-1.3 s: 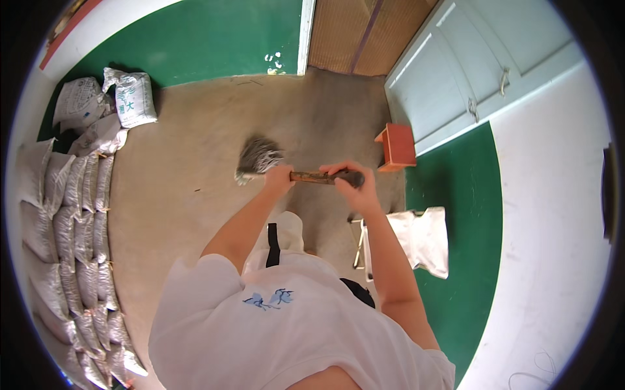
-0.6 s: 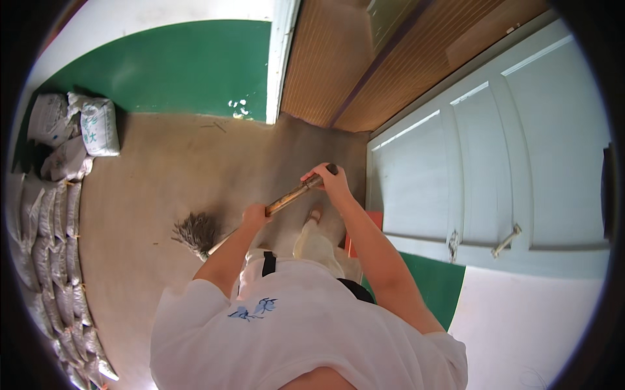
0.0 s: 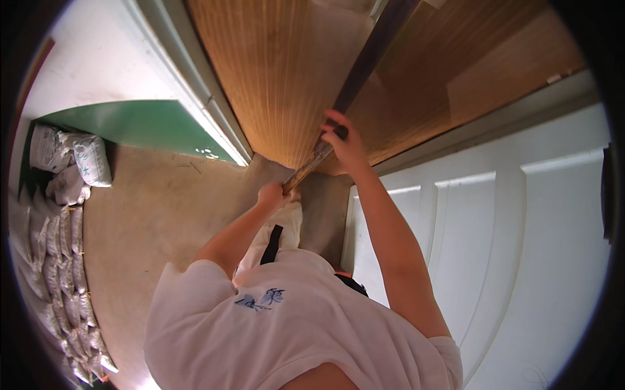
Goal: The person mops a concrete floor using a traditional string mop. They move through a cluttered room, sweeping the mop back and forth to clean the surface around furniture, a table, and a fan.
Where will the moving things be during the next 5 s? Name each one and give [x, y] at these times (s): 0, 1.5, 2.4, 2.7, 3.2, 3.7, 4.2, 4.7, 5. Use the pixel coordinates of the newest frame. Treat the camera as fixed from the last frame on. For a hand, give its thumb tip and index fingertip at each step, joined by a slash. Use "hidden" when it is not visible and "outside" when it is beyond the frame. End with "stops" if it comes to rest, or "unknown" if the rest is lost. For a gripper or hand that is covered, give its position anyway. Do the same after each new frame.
string mop with wooden handle: [289, 185] [323, 11] outside outside outside outside outside stops
brown striped door curtain: [353, 83] outside hidden hidden hidden hidden hidden hidden hidden
left hand: [291, 196]/[285, 193] [320, 34]/[315, 35] outside outside outside outside outside stops
right hand: [329, 135]/[328, 116] outside outside outside outside outside outside stops

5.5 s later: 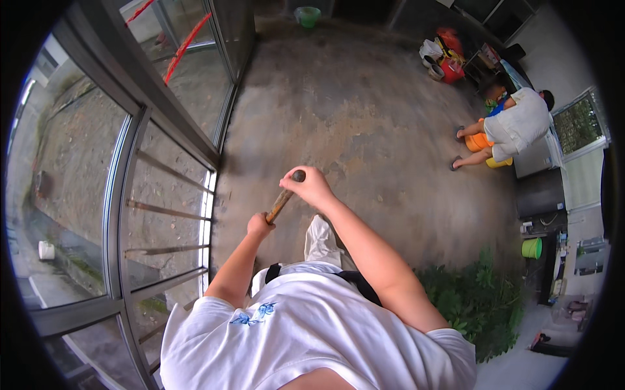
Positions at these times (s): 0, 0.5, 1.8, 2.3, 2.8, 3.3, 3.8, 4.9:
string mop with wooden handle: [270, 216] [284, 149] [351, 19] [366, 0] outside outside outside outside
left hand: [274, 227]/[268, 219] [281, 177]/[276, 173] [349, 38]/[345, 37] [362, 13]/[360, 14] [363, 9]/[358, 9] outside outside outside
right hand: [285, 182]/[289, 182] [300, 103]/[301, 104] outside outside outside outside outside outside

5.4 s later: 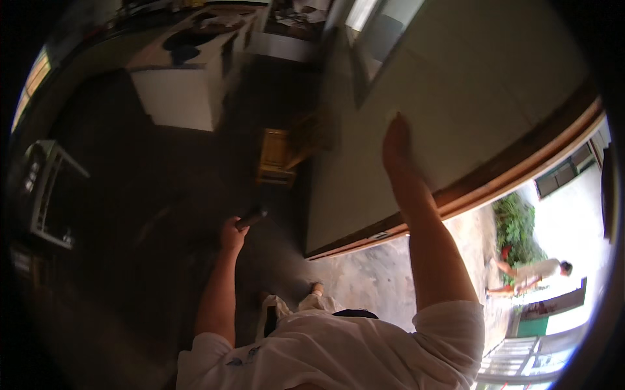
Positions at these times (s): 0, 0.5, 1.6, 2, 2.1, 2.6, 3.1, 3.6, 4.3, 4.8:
string mop with wooden handle: [243, 222] [217, 234] [191, 164] [164, 155] [161, 154] [145, 142] [108, 127] [90, 116] [82, 96] [74, 94]
left hand: [256, 222]/[250, 220] [224, 234]/[219, 229] [194, 183]/[198, 182] [174, 176]/[176, 174] [171, 175]/[174, 174] [157, 167]/[159, 166] [117, 149]/[120, 150] [99, 129]/[101, 129] [88, 108]/[90, 107] [79, 105]/[81, 104]
right hand: [401, 133]/[408, 119] [401, 143]/[404, 129] [168, 114]/[171, 116] [142, 117]/[144, 118] [139, 118]/[141, 119] [128, 108]/[128, 110] [98, 96]/[97, 97] [85, 86]/[84, 86] [79, 71]/[79, 72] [71, 75]/[70, 75]

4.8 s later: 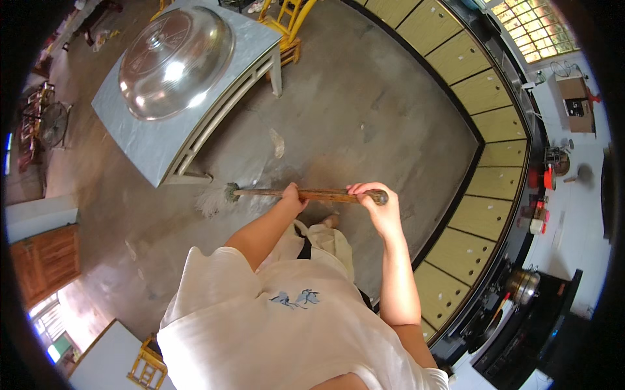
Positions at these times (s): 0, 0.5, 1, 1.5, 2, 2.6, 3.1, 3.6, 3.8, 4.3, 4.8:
string mop with wooden handle: [293, 194] [343, 149] [379, 87] [398, 45] [415, 17] outside [438, 6] [457, 42] [468, 59] [499, 107] [511, 144]
left hand: [294, 183]/[298, 189] [323, 148]/[329, 151] [353, 100]/[358, 103] [374, 61]/[377, 64] [392, 30]/[394, 32] [401, 0]/[402, 3] [425, 16]/[424, 20] [439, 50]/[437, 53] [450, 66]/[449, 69] [483, 118]/[481, 118] [495, 152]/[494, 151]
right hand: [361, 197]/[359, 193] [407, 127]/[407, 126] [425, 58]/[425, 57] [434, 21]/[434, 20] [447, 2]/[447, 0] outside [466, 6]/[466, 6] [486, 49]/[487, 49] [498, 69]/[498, 70] [525, 118]/[526, 119] [529, 145]/[530, 146]

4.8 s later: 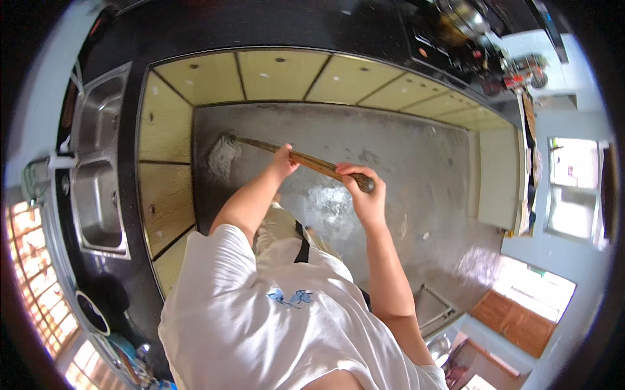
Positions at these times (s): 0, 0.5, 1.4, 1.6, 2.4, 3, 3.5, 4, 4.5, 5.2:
string mop with wooden handle: [291, 155] [348, 152] [436, 136] [457, 143] [492, 201] [487, 208] [448, 184] [386, 193] [327, 204] [313, 241]
left hand: [290, 146]/[291, 149] [327, 144]/[327, 148] [411, 136]/[411, 140] [435, 143]/[435, 148] [479, 206]/[476, 209] [476, 210]/[473, 211] [436, 184]/[433, 187] [370, 184]/[368, 187] [311, 193]/[312, 196] [294, 228]/[297, 232]
right hand: [348, 178]/[346, 174] [403, 171]/[403, 168] [483, 153]/[483, 151] [499, 162]/[499, 160] [515, 229]/[516, 228] [512, 235]/[512, 234] [487, 220]/[486, 220] [435, 229]/[435, 228] [391, 224]/[390, 223] [372, 241]/[369, 239]

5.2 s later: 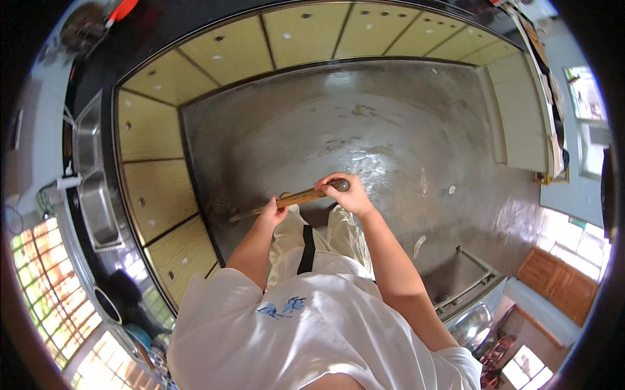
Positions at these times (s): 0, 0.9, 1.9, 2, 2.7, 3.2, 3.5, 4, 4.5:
string mop with wooden handle: [280, 203] [464, 167] [500, 207] [498, 208] [442, 208] [330, 214] [320, 243] [374, 231] [413, 144]
left hand: [274, 196]/[279, 200] [445, 162]/[444, 167] [490, 210]/[488, 211] [489, 211]/[486, 212] [442, 203]/[437, 205] [326, 199]/[329, 202] [313, 228]/[319, 230] [361, 214]/[364, 215] [390, 139]/[392, 142]
right hand: [326, 188]/[324, 186] [513, 195]/[513, 194] [525, 248]/[524, 248] [524, 250]/[523, 250] [500, 241]/[497, 240] [398, 203]/[396, 205] [372, 222]/[370, 223] [441, 213]/[439, 212] [483, 141]/[482, 139]

